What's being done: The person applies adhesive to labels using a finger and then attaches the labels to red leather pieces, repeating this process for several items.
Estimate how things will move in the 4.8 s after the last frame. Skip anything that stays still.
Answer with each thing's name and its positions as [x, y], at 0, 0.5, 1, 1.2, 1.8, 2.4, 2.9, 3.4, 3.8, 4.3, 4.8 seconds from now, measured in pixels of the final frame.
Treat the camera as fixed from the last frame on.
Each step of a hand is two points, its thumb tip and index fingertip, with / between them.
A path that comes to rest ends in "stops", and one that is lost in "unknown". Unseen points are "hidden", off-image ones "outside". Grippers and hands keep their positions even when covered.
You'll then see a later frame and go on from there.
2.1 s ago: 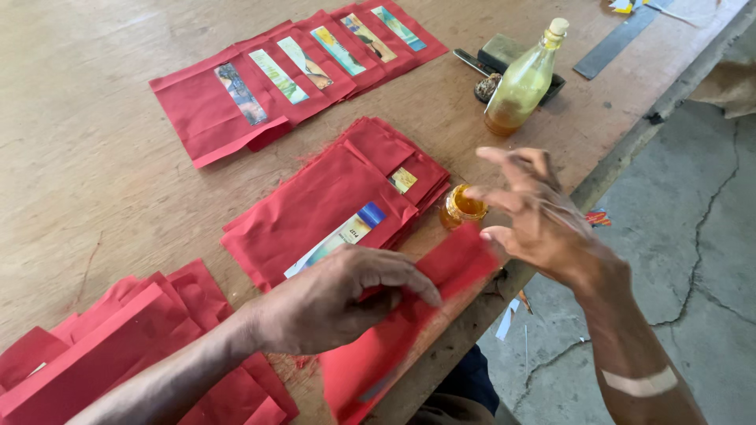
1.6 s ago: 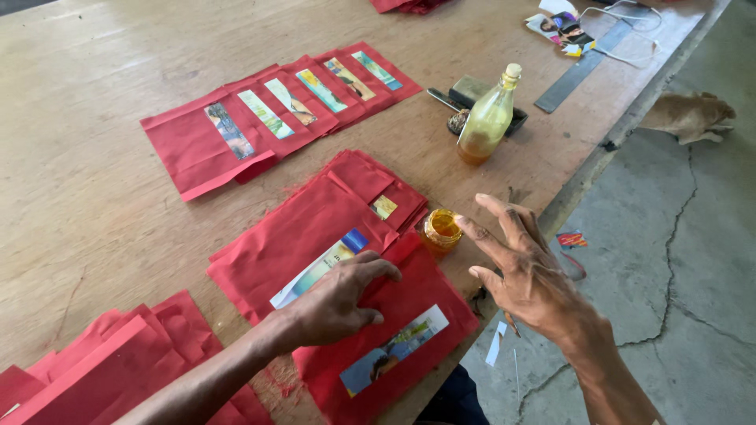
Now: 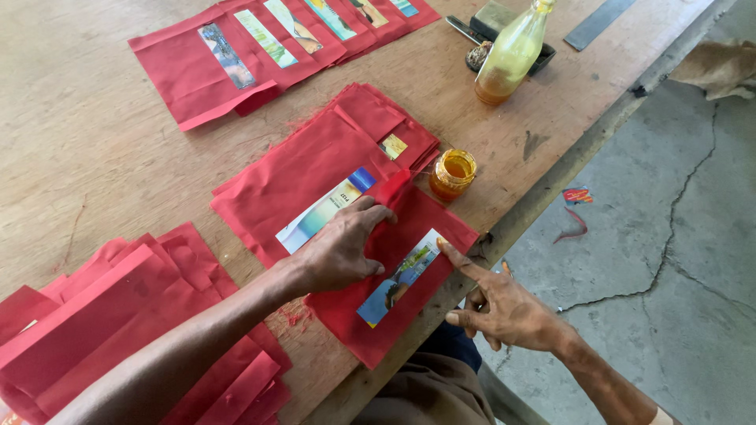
red leather piece with blue-green landscape label: [390, 272] [392, 272] [388, 274] [390, 271] [390, 271] [415, 272] [214, 34] [167, 71] [176, 74] [167, 74] [167, 74]
left hand: [381, 270]/[393, 220] [381, 268]/[391, 219] [379, 272]/[390, 221] [379, 274]/[391, 222] [381, 271]/[391, 221] [395, 291]/[414, 276] [224, 60]/outside [178, 83]/[148, 49] [192, 100]/[149, 45] [307, 125]/[295, 117] [294, 115]/[299, 108]
right hand: [441, 319]/[444, 235] [415, 380]/[385, 295] [436, 306]/[433, 249] [439, 288]/[434, 239] [395, 338]/[378, 296] [400, 371]/[386, 340] [385, 338]/[373, 309] [390, 314]/[380, 283] [391, 310]/[378, 281] [396, 237]/[417, 178] [402, 198]/[407, 139]

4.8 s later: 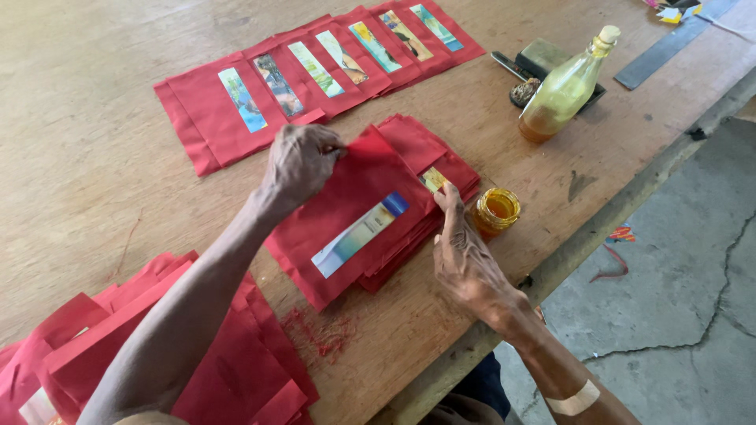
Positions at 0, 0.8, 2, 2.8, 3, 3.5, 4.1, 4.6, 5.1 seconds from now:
red leather piece with blue-tipped cream label: [348, 215] [343, 214] [228, 326] [386, 314] [422, 348] [431, 324] [429, 302] stops
red leather piece with yellow-blue cartoon label: hidden [398, 223] [354, 176] stops
left hand: [338, 149]/[343, 143] [324, 167]/[358, 143] [26, 252]/[108, 275] [400, 267]/[427, 241] [441, 326]/[471, 310] [420, 302]/[438, 260] [418, 292]/[429, 232] [411, 287]/[427, 232] [408, 289]/[426, 243]
right hand: [441, 238]/[449, 180] [436, 214]/[447, 159] [415, 148]/[428, 102] [512, 250]/[504, 205] [510, 243]/[498, 209] [528, 244]/[519, 212] [482, 361]/[490, 272] [465, 398]/[438, 311] [451, 391]/[437, 337]

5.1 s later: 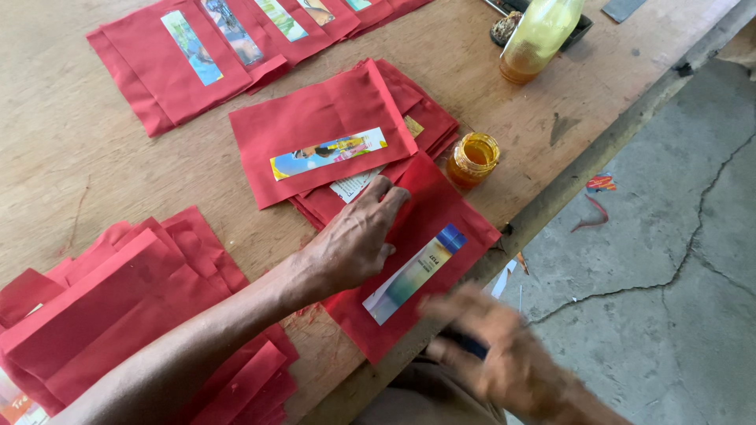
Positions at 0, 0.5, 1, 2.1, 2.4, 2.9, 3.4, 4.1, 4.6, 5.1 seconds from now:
red leather piece with blue-tipped cream label: [410, 260] [407, 263] [403, 263] [402, 268] [401, 262] [409, 254] [436, 196] [97, 8] [142, 59] [115, 70]
left hand: [388, 251]/[406, 201] [386, 245]/[401, 211] [384, 249]/[399, 205] [386, 255]/[402, 208] [387, 257]/[405, 206] [388, 253]/[405, 220] [392, 247]/[412, 214] [109, 22]/outside [151, 82]/[88, 14] [316, 110]/[306, 92]
right hand: [433, 350]/[418, 298] [451, 283]/[438, 236] [397, 341]/[378, 299] [453, 294]/[439, 252] [450, 286]/[434, 245] [393, 346]/[371, 307] [405, 370]/[389, 346] [375, 335]/[360, 297] [372, 305]/[357, 266] [371, 227]/[380, 162]

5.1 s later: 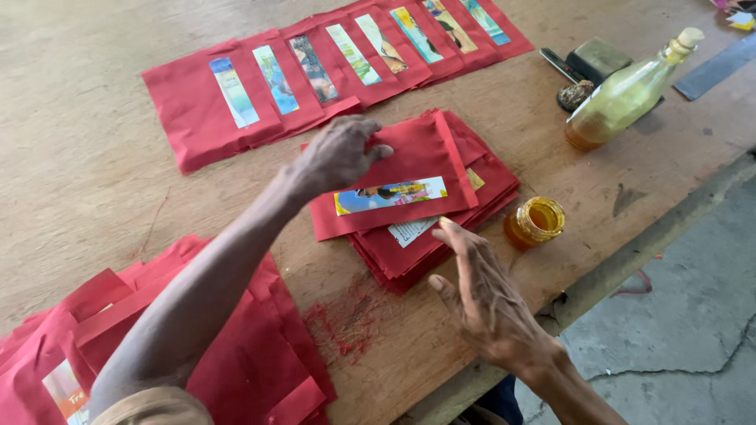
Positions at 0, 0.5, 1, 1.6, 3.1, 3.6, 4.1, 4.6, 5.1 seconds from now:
red leather piece with yellow-blue cartoon label: [392, 175] [381, 178] [387, 156] [513, 338] [469, 302] stops
left hand: [380, 150]/[373, 132] [368, 136]/[360, 126] [370, 112]/[394, 100] [473, 330]/[505, 268] [445, 306]/[472, 244] [442, 307]/[468, 244] stops
right hand: [430, 278]/[447, 216] [428, 275]/[446, 215] [503, 279]/[511, 226] [564, 255]/[551, 200] [514, 377]/[512, 289] [495, 404]/[481, 303] [462, 420]/[447, 353] [517, 330]/[515, 277] [454, 375]/[442, 328]

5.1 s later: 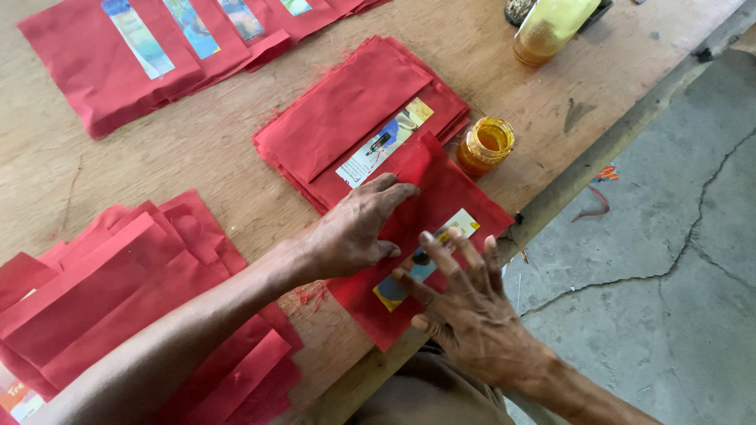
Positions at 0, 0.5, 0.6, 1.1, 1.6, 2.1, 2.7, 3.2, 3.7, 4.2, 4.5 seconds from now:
red leather piece with yellow-blue cartoon label: [419, 242] [416, 242] [415, 243] [414, 252] [452, 243] outside [56, 47] [40, 50] stops
left hand: [394, 257]/[414, 189] [392, 255]/[414, 190] [392, 255]/[415, 189] [396, 260]/[420, 195] [418, 259]/[455, 200] outside [86, 85]/[18, 30] [52, 64]/outside [352, 109]/[337, 96] [350, 106]/[340, 97] [353, 91]/[354, 80]
right hand: [412, 320]/[396, 275] [395, 336]/[378, 288] [391, 341]/[373, 292] [473, 271]/[462, 220] [443, 373]/[430, 338] [388, 341]/[374, 312] [390, 324]/[376, 294] [411, 303]/[403, 261] [413, 279]/[417, 221] [416, 270]/[420, 215] [415, 271]/[419, 217]

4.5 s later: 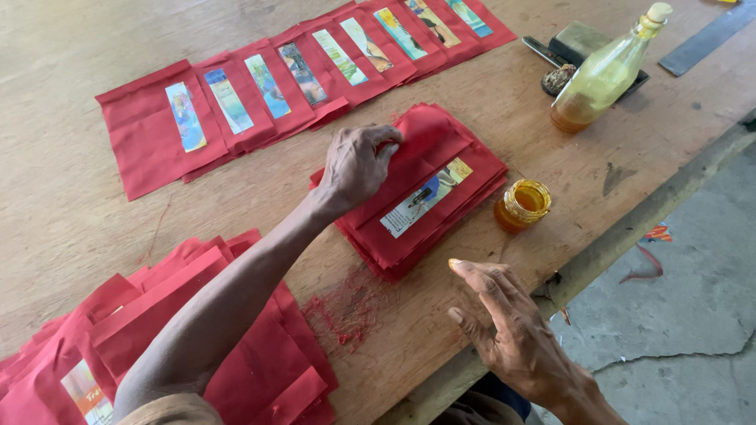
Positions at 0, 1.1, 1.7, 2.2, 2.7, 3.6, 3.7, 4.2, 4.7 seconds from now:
red leather piece with white text and picture label: [411, 187] [421, 185] [418, 188] [424, 187] [427, 190] [426, 212] [419, 225] [437, 295] [458, 291]
left hand: [397, 148]/[398, 138] [400, 153]/[407, 139] [398, 140]/[414, 131] [413, 155]/[412, 151] [414, 175]/[437, 151] [408, 215]/[420, 205] [392, 225]/[408, 217] [386, 235]/[415, 220] [431, 274]/[461, 239]
right hand: [451, 315]/[455, 264] [462, 311]/[467, 258] [460, 310]/[467, 256] [468, 305]/[478, 252] [512, 261]/[539, 198] [444, 141]/[439, 122] [447, 141]/[439, 120] [478, 142]/[453, 104] [541, 238]/[532, 182]

